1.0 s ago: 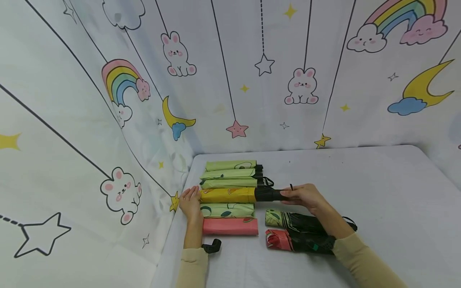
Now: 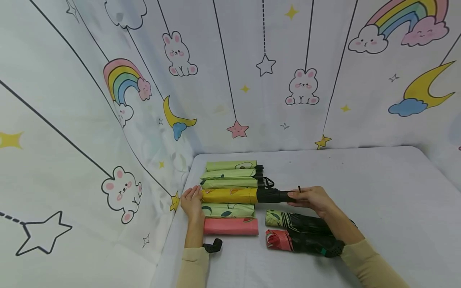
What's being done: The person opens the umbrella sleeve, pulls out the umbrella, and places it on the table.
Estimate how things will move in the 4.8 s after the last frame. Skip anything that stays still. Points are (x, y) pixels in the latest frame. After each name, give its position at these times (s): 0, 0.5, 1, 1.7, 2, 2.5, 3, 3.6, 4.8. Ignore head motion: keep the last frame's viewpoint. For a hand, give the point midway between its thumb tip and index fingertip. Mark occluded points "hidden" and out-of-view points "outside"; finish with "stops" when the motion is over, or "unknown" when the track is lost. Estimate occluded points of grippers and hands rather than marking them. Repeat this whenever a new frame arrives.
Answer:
black folded umbrella with yellow tip: (274, 195) (273, 195) (274, 196) (279, 197) (282, 197) (285, 198) (291, 199) (300, 204) (301, 210)
right hand: (291, 195) (293, 195) (298, 195) (309, 196) (313, 197) (320, 198) (328, 200) (336, 205) (330, 203)

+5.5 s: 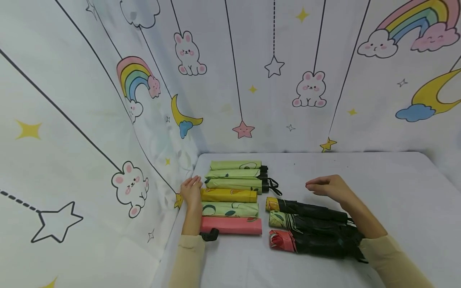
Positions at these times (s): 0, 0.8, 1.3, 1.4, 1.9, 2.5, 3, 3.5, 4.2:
right hand: (310, 185) (286, 178) (277, 179) (276, 180) (270, 182) (267, 185) (268, 187) (265, 183) (261, 181)

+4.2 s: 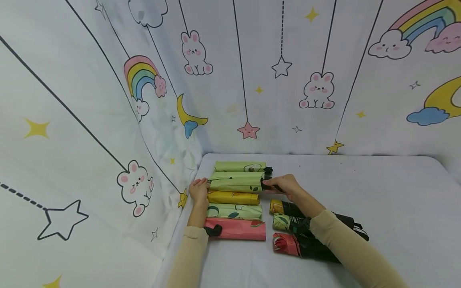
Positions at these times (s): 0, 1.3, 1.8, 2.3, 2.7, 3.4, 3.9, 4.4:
black folded umbrella with pink tip: (267, 184) (267, 184) (268, 184) (271, 184) (273, 184) (275, 184) stops
right hand: (266, 183) (272, 181) (276, 181) (282, 181) (285, 181) (290, 181) (293, 182) (296, 183)

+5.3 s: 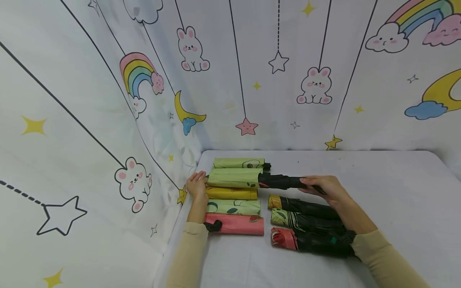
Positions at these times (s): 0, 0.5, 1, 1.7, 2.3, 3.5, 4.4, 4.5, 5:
black folded umbrella with pink tip: (282, 182) (284, 182) (290, 182) (296, 186) (303, 189) (309, 195) (294, 193) stops
right hand: (304, 180) (311, 180) (320, 182) (335, 186) (344, 190) (343, 198) (311, 177) (306, 175) (286, 173)

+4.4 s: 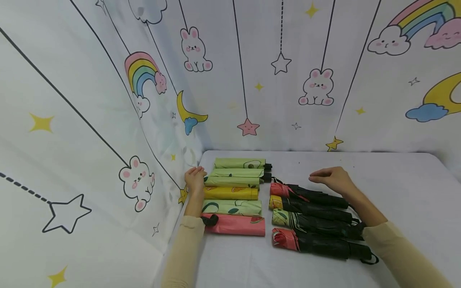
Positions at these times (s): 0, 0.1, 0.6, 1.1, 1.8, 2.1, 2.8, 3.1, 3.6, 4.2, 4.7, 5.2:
right hand: (312, 177) (308, 176) (287, 173) (274, 174) (272, 177) (271, 177) (268, 173) (266, 170) (266, 167) (272, 166) (275, 166) (280, 165)

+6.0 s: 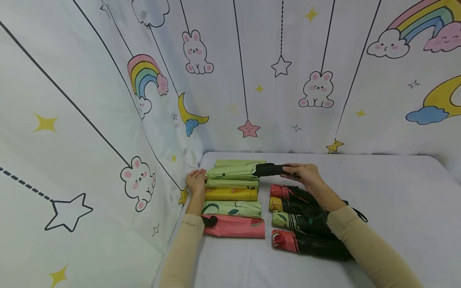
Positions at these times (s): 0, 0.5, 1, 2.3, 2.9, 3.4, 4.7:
black folded umbrella with yellow tip: (271, 170) (274, 169) (277, 169) (289, 172) (298, 174) (303, 179) (307, 185)
right hand: (287, 166) (293, 166) (300, 166) (318, 170) (330, 173) (337, 178) (323, 175)

